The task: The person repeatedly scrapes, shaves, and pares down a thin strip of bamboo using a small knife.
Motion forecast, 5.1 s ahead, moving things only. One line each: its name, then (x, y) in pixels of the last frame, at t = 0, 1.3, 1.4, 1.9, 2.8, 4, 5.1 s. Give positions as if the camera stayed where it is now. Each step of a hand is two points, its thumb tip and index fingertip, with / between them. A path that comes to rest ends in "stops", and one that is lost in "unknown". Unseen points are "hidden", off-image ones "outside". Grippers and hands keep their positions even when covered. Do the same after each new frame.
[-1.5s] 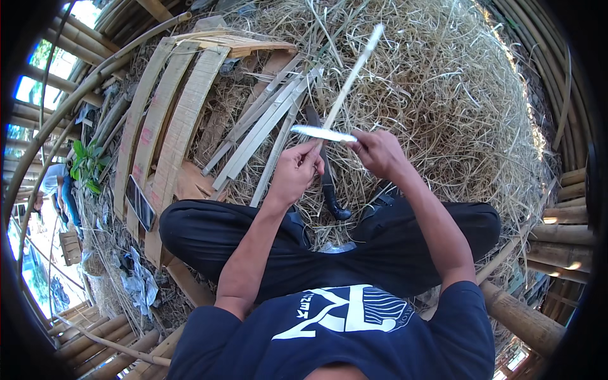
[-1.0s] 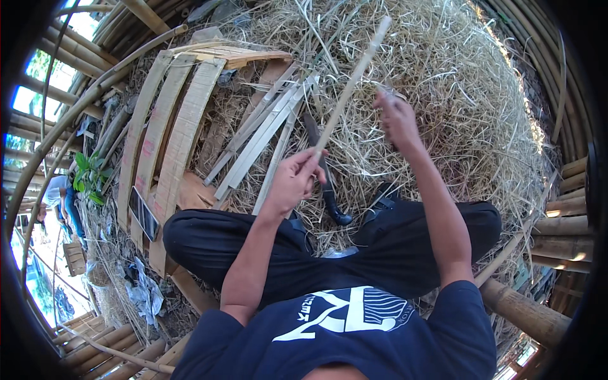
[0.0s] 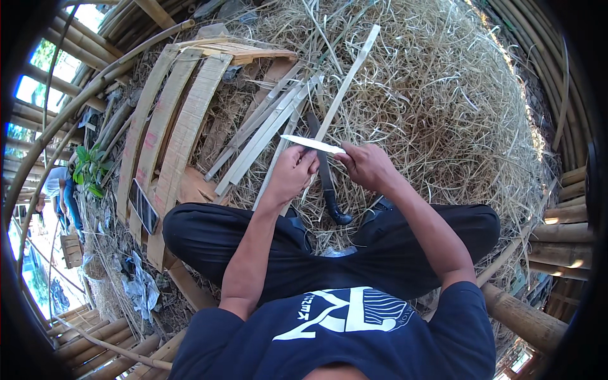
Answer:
thin bamboo strip: (331, 114) (328, 132) (331, 134) (330, 151) (323, 147) (323, 155) (325, 160)
small knife with black handle: (331, 148) (330, 152) (332, 152) (367, 118) (355, 114) (355, 94) (441, 95)
left hand: (315, 153)/(322, 155) (319, 155)/(326, 157) (321, 156)/(327, 158) (325, 160)/(334, 163) (317, 158)/(326, 164) (314, 182)/(320, 185) (312, 190)/(319, 194)
right hand: (338, 153)/(349, 154) (339, 157)/(350, 160) (341, 157)/(351, 160) (372, 124)/(380, 131) (362, 120)/(369, 130) (346, 116)/(357, 100) (422, 75)/(416, 85)

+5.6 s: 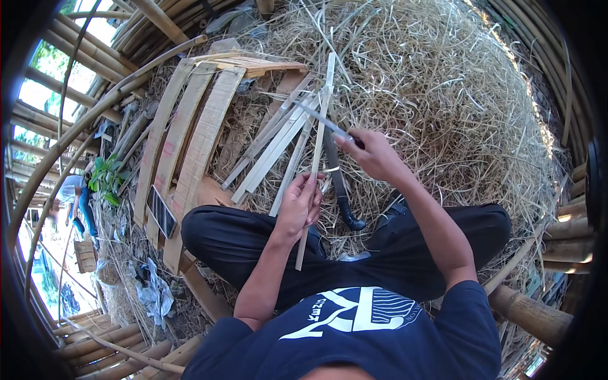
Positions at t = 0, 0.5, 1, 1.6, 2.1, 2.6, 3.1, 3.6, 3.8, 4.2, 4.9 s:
thin bamboo strip: (316, 157) (332, 153) (314, 136) (322, 145) (339, 165) (336, 173) (308, 88) (310, 131) (313, 133) (310, 136) (304, 143)
small knife with black handle: (334, 128) (354, 135) (325, 164) (329, 176) (368, 118) (374, 123) (346, 134) (351, 177) (354, 174) (360, 170) (358, 170)
left hand: (314, 178)/(323, 178) (325, 183)/(334, 178) (306, 175)/(319, 174) (311, 182)/(322, 189) (324, 192)/(332, 198) (320, 194)/(329, 200) (286, 146)/(277, 131) (324, 133)/(321, 131) (325, 133)/(323, 130) (322, 136)/(321, 133) (313, 138)/(312, 135)
right hand: (340, 137)/(348, 149) (334, 141)/(340, 149) (335, 168)/(348, 172) (340, 181)/(353, 175) (375, 124)/(388, 127) (378, 128)/(389, 133) (349, 138)/(366, 160) (349, 179)/(366, 187) (357, 178)/(368, 183) (370, 174)/(372, 177) (368, 173)/(370, 177)

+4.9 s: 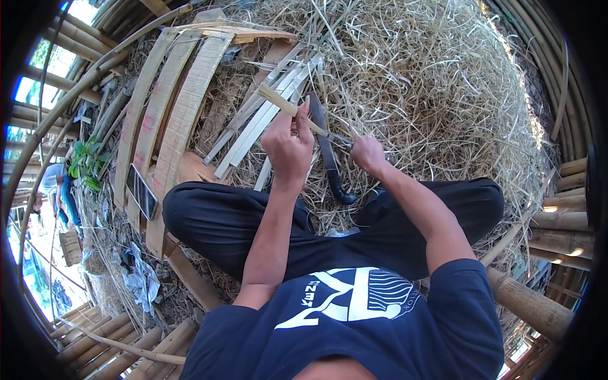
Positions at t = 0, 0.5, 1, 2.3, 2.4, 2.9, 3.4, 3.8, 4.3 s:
thin bamboo strip: (295, 112) (296, 111) (258, 109) (336, 123) (367, 140) (334, 126) (328, 124) (328, 133) (327, 130)
small knife with black handle: (347, 143) (344, 148) (341, 142) (427, 55) (429, 52) (372, 73) (347, 101) (363, 86) (343, 109)
left hand: (306, 106)/(305, 104) (307, 105)/(303, 106) (260, 103)/(262, 101) (278, 143)/(277, 112) (283, 132)/(287, 111) (334, 139)/(345, 142) (325, 137)/(335, 141) stops
right hand: (357, 147)/(359, 151) (350, 157)/(355, 160) (347, 147)/(352, 152) (404, 52)/(400, 60) (410, 53)/(405, 60) (374, 82)/(385, 93) (360, 103)/(373, 107) (370, 94)/(380, 95) (358, 113)/(363, 117)

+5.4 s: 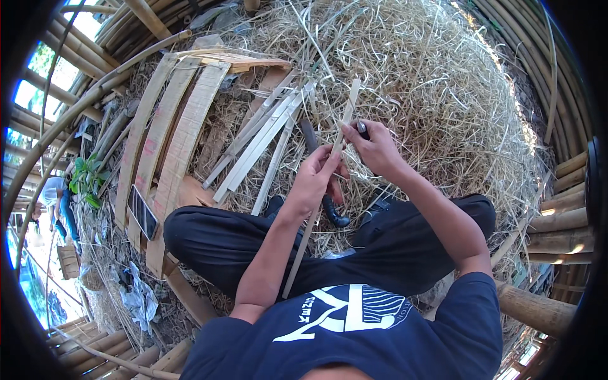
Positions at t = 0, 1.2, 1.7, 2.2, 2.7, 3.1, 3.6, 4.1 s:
thin bamboo strip: (325, 180) (304, 175) (301, 186) (288, 197) (301, 197) (296, 207) (299, 200) (299, 206)
small knife with black handle: (361, 127) (329, 119) (329, 127) (402, 78) (325, 146) (367, 109) (326, 145) (335, 143)
left hand: (336, 151)/(344, 150) (314, 127)/(323, 125) (318, 137)/(330, 134) (306, 157)/(320, 153) (314, 155)/(324, 153) (311, 164)/(322, 162) (317, 159)/(326, 155) (315, 162)/(323, 159)
right hand: (344, 125)/(351, 137) (346, 129)/(355, 128) (344, 134)/(354, 135) (403, 95)/(399, 96) (338, 152)/(348, 157) (384, 123)/(380, 121) (339, 149)/(350, 157) (343, 145)/(354, 146)

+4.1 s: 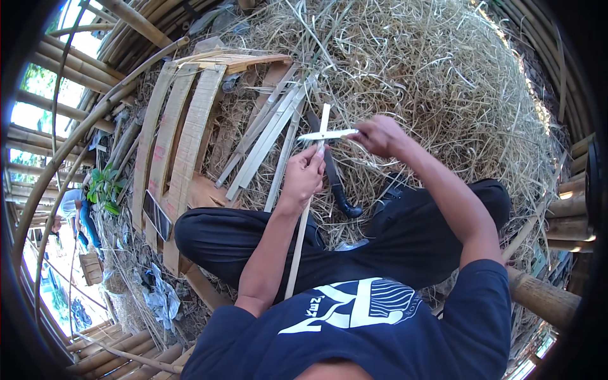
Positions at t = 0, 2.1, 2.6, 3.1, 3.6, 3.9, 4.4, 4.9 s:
thin bamboo strip: (308, 198) (291, 193) (304, 196) (294, 198) (302, 199) (299, 195) (302, 198) (319, 196)
small knife with black handle: (342, 133) (413, 63) (326, 144) (400, 64) (336, 143) (379, 83) (354, 108) (348, 105)
left hand: (321, 153)/(329, 150) (302, 158)/(313, 151) (318, 158)/(326, 149) (311, 159)/(318, 151) (316, 165)/(318, 155) (311, 156)/(317, 147) (316, 163)/(324, 153) (331, 158)/(340, 149)
right hand: (350, 134)/(362, 135) (414, 84)/(411, 85) (340, 148)/(352, 154) (403, 80)/(405, 92) (350, 142)/(355, 143) (383, 91)/(385, 103) (376, 116)/(375, 117) (335, 113)/(340, 129)

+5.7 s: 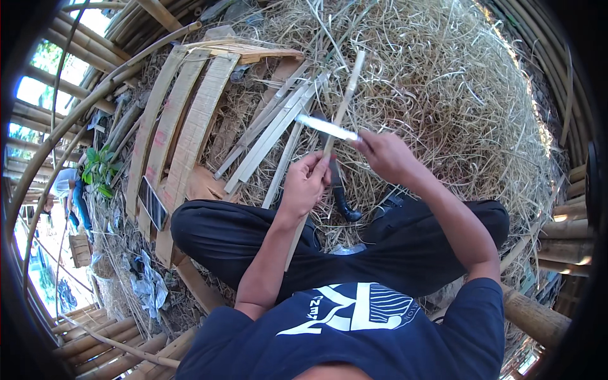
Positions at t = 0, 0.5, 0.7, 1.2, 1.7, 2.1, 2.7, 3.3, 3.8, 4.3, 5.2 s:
thin bamboo strip: (325, 159) (314, 172) (323, 170) (312, 159) (318, 172) (311, 173) (315, 175) (279, 142) (276, 117) (273, 170) (241, 103)
small knife with black handle: (342, 133) (341, 143) (409, 91) (331, 140) (362, 120) (350, 121) (347, 120) (338, 147) (337, 154) (332, 154) (331, 157)
left hand: (327, 160)/(335, 158) (324, 160)/(332, 156) (319, 170)/(326, 158) (313, 157)/(322, 148) (322, 163)/(332, 156) (316, 165)/(326, 159) (321, 166)/(330, 161) (299, 141)/(304, 132) (278, 108)/(279, 104) (243, 126)/(298, 120) (235, 98)/(261, 122)
right hand: (357, 138)/(364, 142) (350, 146)/(361, 146) (411, 112)/(412, 111) (346, 143)/(354, 150) (368, 124)/(380, 128) (355, 128)/(367, 140) (353, 128)/(362, 143) (338, 161)/(345, 155) (340, 167)/(345, 164) (336, 171)/(342, 169) (332, 167)/(342, 171)

